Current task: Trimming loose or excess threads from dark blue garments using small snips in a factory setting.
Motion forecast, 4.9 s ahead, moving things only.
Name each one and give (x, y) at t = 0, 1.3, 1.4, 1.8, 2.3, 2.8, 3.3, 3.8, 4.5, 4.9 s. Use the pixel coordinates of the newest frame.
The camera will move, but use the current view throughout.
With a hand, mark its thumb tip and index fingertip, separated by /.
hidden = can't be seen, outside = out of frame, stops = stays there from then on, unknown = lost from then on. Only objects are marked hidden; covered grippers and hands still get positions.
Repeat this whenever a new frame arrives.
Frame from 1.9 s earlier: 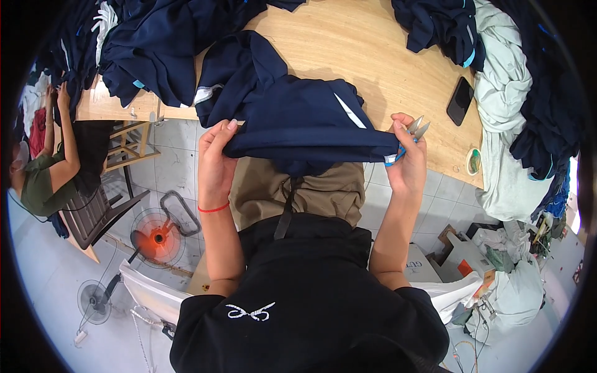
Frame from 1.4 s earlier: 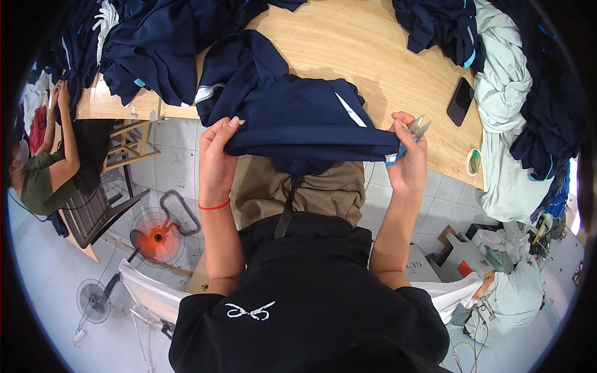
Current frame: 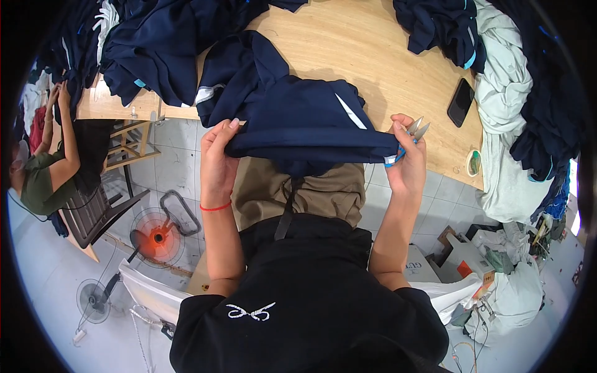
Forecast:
dark blue garment: (285, 110) (285, 110) (285, 110) (283, 110) (282, 109) (276, 103) (286, 98) (277, 99) stops
blue-handled thread snips: (409, 141) (408, 141) (408, 141) (414, 138) (416, 138) (405, 146) (406, 143) (386, 150) (383, 167) (389, 164)
left hand: (234, 120)/(237, 132) (234, 120)/(233, 135) (234, 120)/(234, 135) (230, 120)/(226, 144) (208, 113)/(218, 135) (186, 121)/(232, 98) (185, 126)/(227, 103) (276, 138)/(294, 136) (297, 130)/(299, 120) (310, 146)/(306, 129)
right hand: (396, 123)/(395, 117) (396, 123)/(395, 117) (396, 123)/(395, 117) (403, 123)/(402, 117) (405, 120)/(403, 113) (411, 128)/(395, 106) (418, 125)/(389, 96) (393, 134)/(377, 96) (356, 143)/(361, 123) (363, 139)/(367, 133)

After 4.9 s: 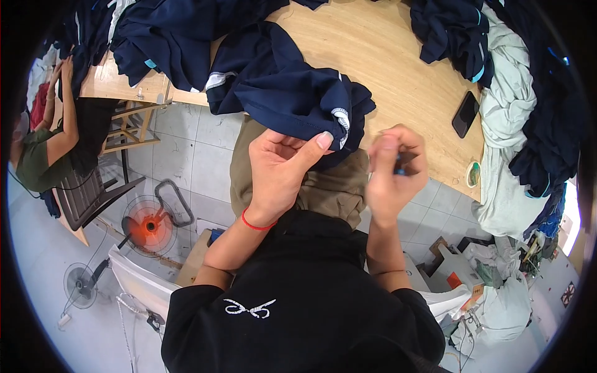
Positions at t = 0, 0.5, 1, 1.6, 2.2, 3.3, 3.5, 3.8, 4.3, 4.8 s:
dark blue garment: (287, 91) (287, 91) (286, 91) (288, 92) (287, 91) (317, 89) (314, 89) (312, 92) (312, 92) (299, 80)
blue-handled thread snips: (399, 164) (366, 163) (366, 159) (360, 156) (384, 158) (397, 144) (408, 145) (437, 164) (380, 110) (525, 122)
left hand: (324, 140)/(320, 123) (323, 144)/(318, 123) (323, 145)/(318, 124) (326, 147)/(322, 128) (327, 143)/(321, 130) (246, 58)/(243, 55) (259, 37)/(252, 38) (190, 89)/(192, 91) (250, 110)/(231, 80) (106, 49)/(91, 38)
right hand: (376, 138)/(380, 132) (338, 158)/(363, 143) (342, 152)/(363, 144) (341, 155)/(358, 149) (350, 152)/(378, 134) (387, 126)/(387, 118) (399, 124)/(398, 116) (429, 147)/(428, 141) (373, 96)/(386, 83) (512, 82)/(522, 82)

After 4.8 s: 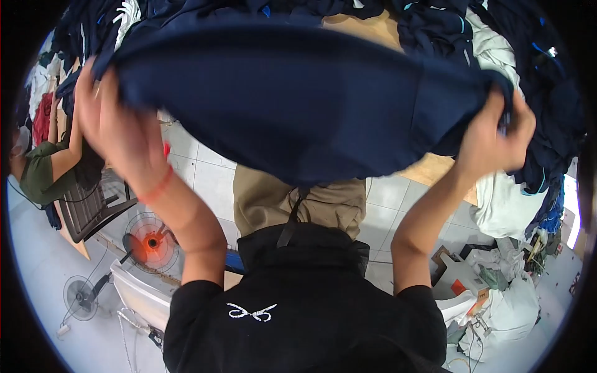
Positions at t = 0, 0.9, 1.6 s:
dark blue garment: (300, 101) (320, 89) (333, 102)
blue-handled thread snips: (506, 121) (398, 136) (428, 168)
left hand: (127, 64)/(112, 51) (253, 124)/(249, 111) (220, 115)/(238, 108)
right hand: (491, 86)/(501, 84) (382, 129)/(390, 125) (430, 144)/(422, 127)

